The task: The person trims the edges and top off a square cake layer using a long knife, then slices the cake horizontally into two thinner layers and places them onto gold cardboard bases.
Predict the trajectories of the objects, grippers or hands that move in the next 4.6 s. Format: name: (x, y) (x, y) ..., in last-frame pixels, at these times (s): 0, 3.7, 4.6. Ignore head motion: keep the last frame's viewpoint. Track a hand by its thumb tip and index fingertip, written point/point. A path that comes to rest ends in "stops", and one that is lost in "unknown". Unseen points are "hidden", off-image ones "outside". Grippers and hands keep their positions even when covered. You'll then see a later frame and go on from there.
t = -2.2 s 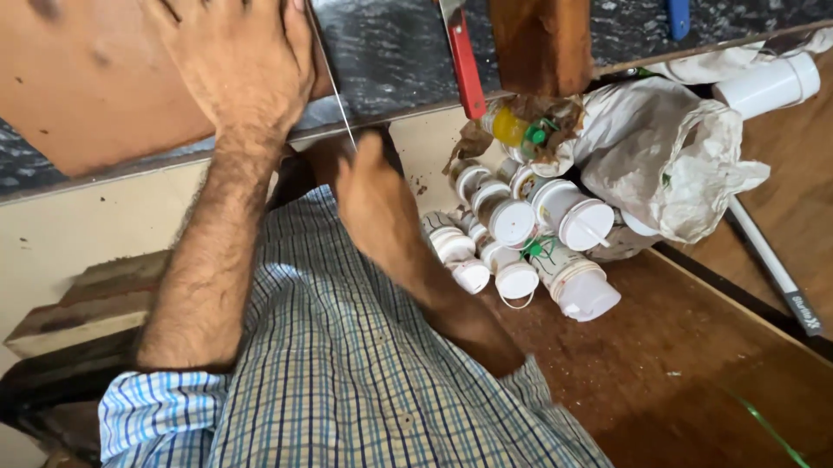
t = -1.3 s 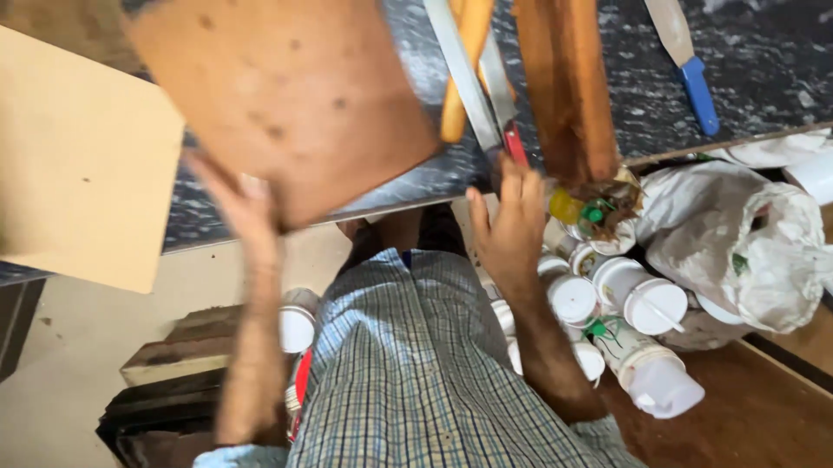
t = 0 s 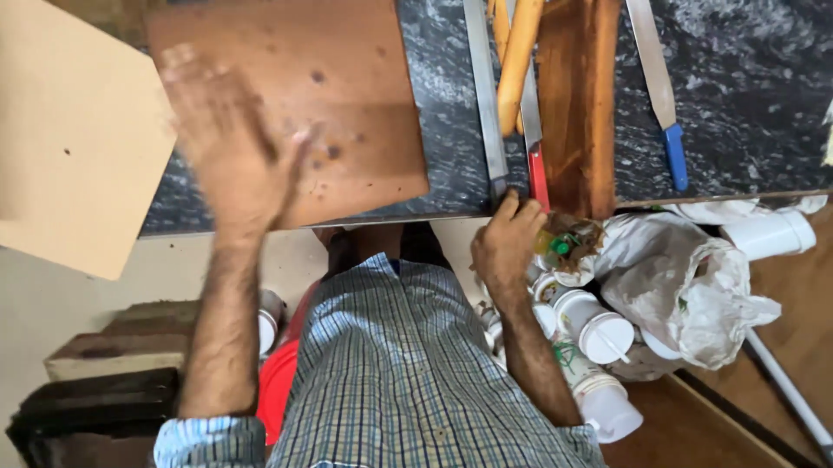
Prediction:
square brown cake layer: (297, 104) (292, 152) (292, 152)
long knife with dark handle: (485, 104) (413, 179) (410, 179)
right hand: (494, 227)/(517, 190) (411, 238)/(433, 233) (419, 254)/(436, 245)

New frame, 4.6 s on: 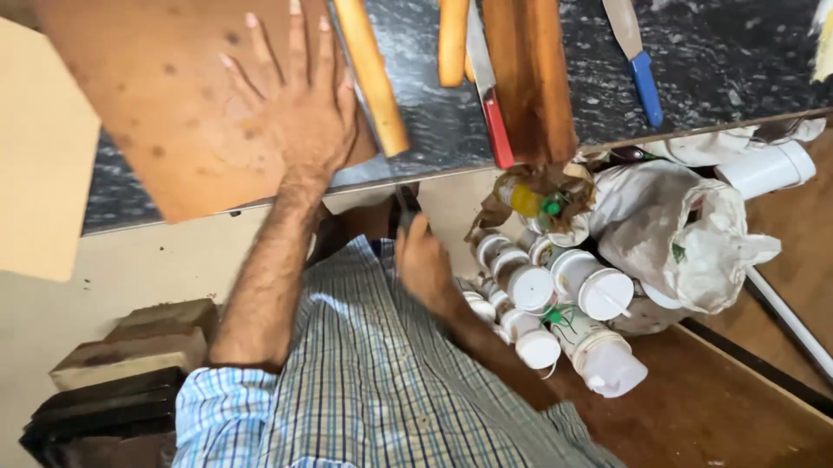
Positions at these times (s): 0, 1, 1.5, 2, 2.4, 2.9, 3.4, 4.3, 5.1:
square brown cake layer: (202, 91) (189, 29) outside stops
long knife with dark handle: (388, 156) (341, 108) (347, 135) (312, 153) (289, 150) (255, 134) (450, 73) (373, 28) (373, 28)
rectangular brown cake piece: (528, 78) (528, 78) (528, 78) (528, 78) (528, 78) (528, 78) (528, 78) outside (671, 20)
left hand: (352, 78)/(325, 20) (205, 77)/(123, 24) (278, 73)/(239, 20) (262, 53)/(242, 36) (172, 65)/(160, 37) (178, 59)/(160, 17) (211, 63)/(147, 6) (338, 18)/outside (324, 26)/outside
right hand: (402, 232)/(419, 223) (380, 210)/(367, 226) (364, 227)/(354, 242) (322, 210)/(316, 228) (301, 200)/(294, 218) (301, 226)/(295, 241) (460, 182)/(436, 197) (495, 57)/outside (590, 6)/outside

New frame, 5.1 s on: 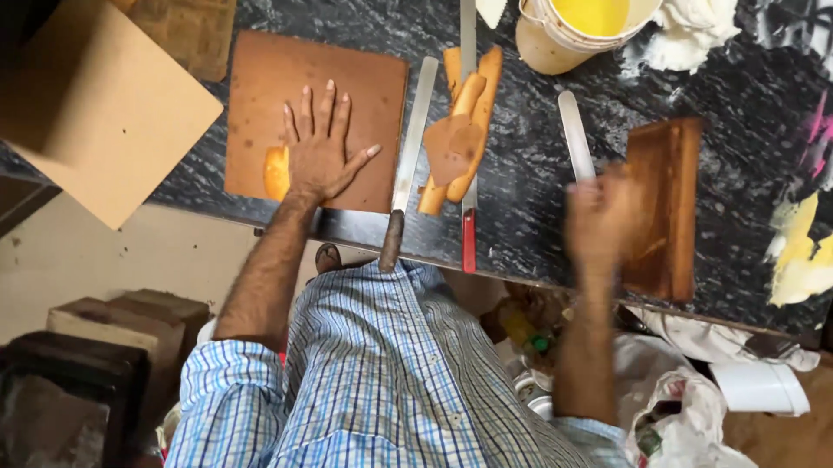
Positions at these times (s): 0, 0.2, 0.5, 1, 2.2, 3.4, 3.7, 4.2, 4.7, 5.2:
long knife with dark handle: (409, 161) (409, 161) (381, 169) (471, 188) (549, 181) (696, 292) outside outside (822, 19) (514, 151)
long knife with red handle: (469, 195) (463, 196) (492, 195) (535, 166) stops
bunch of cake trimmings: (458, 133) (458, 133) (458, 133) (458, 133) (446, 141) (530, 119) stops
left hand: (376, 149)/(344, 95) (355, 170)/(330, 139) (374, 265)/(347, 262) (493, 317)/(489, 299) (277, 311)/(276, 300) (472, 131)/(467, 120) (507, 114)/(502, 107) (528, 134)/(529, 125) (368, 348)/(370, 350) (272, 330)/(276, 331)
right hand: (576, 188)/(593, 187) (448, 234)/(478, 196) (515, 241)/(514, 215) (481, 251)/(487, 215) (447, 153)/(469, 117) (697, 317)/(703, 277) outside outside outside (504, 209)/(519, 189)

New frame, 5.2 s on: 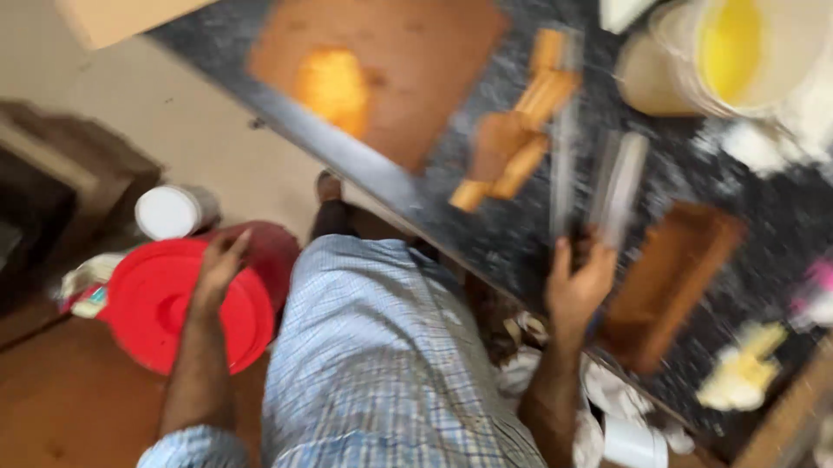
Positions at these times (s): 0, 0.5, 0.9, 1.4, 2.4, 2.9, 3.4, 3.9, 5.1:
long knife with dark handle: (601, 195) hidden hidden hidden (610, 237) stops
long knife with red handle: (564, 169) (564, 169) (564, 169) (564, 169) (564, 169) (649, 197) (431, 295) (441, 308) (574, 180)
bunch of cake trimmings: (517, 130) (535, 188) (540, 202) (607, 166) (418, 287) (418, 287) (418, 287) (418, 287) hidden
dark tray of cake scraps: hidden hidden hidden (228, 116) (390, 272) (404, 282) (368, 268) (223, 151) hidden
left hand: (249, 233)/(250, 234) (202, 40)/(206, 40) (194, 32)/(198, 33) (191, 176)/(190, 169) (347, 299)/(351, 295) (354, 308)/(359, 302) (319, 309)/(319, 306) (189, 194)/(198, 188) outside
right hand: (562, 245)/(584, 233) (534, 182)/(559, 170) (539, 181)/(554, 177) (583, 171)/(614, 159) (473, 265)/(489, 231) (635, 281)/(641, 272) (476, 371)/(476, 346) (486, 370)/(477, 340) (540, 259)/(557, 245)

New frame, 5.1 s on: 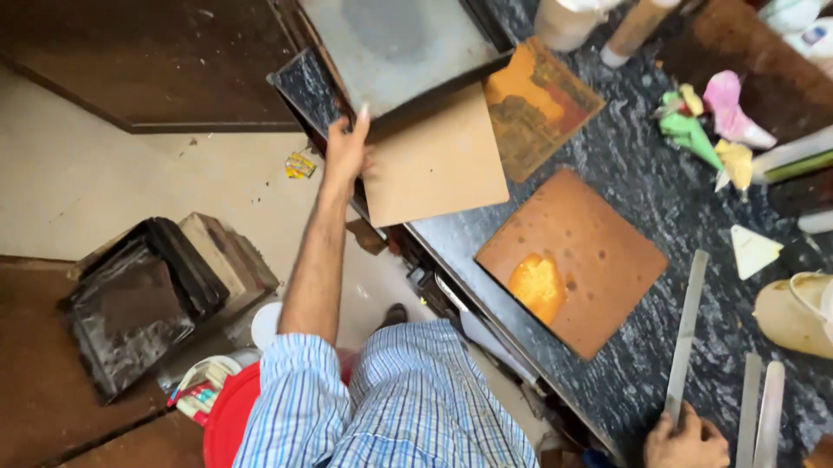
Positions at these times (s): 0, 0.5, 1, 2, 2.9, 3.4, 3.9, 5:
long knife with red handle: (683, 344) (694, 349) (727, 392) outside stops
rectangular brown cake piece: outside outside outside outside outside outside (621, 383) (621, 383)
empty metal baking tray: (397, 45) (407, 84) (255, 348) (189, 366) hidden hidden hidden hidden
stained newspaper baking liner: (540, 107) (540, 107) (540, 107) (540, 107) (686, 172) (739, 263) (803, 372) (792, 380)
left hand: (365, 116)/(349, 122) (349, 155)/(342, 146) (247, 422)/(240, 422) (293, 300)/(276, 289) (660, 217)/(648, 202) unknown
right hand: (666, 417)/(684, 406) (657, 392)/(665, 390) (602, 372)/(602, 364) (614, 454)/(620, 437) outside unknown

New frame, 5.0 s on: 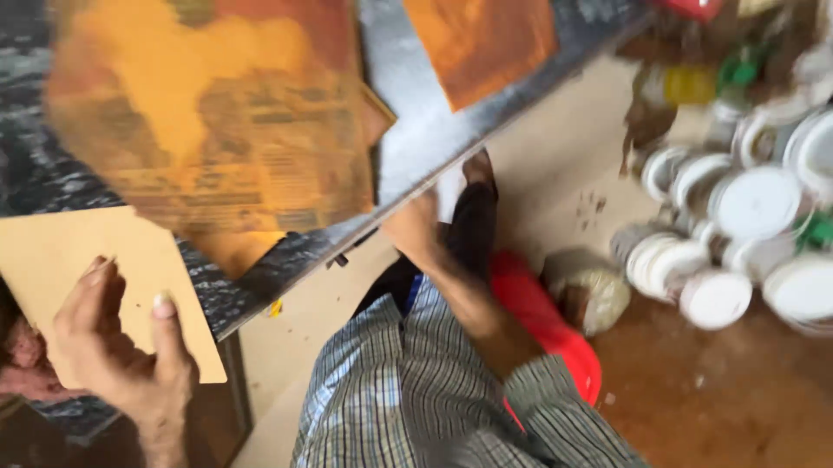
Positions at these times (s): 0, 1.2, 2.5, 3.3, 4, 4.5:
rectangular brown cake piece: (482, 45) outside (232, 174) (566, 282) hidden hidden
stained newspaper baking liner: (215, 104) (180, 255) (300, 275) (563, 331) hidden hidden
left hand: (159, 291)/(105, 274) (115, 369)/(128, 368) (178, 407)/(181, 367) (383, 348)/(342, 329) (296, 304)/(289, 311) (288, 290)/(284, 299)
right hand: (396, 203)/(390, 182) (334, 102)/(373, 16) (360, 258)/(354, 230) (579, 347)/(598, 323) (391, 209)/(401, 190) (369, 204)/(383, 188)

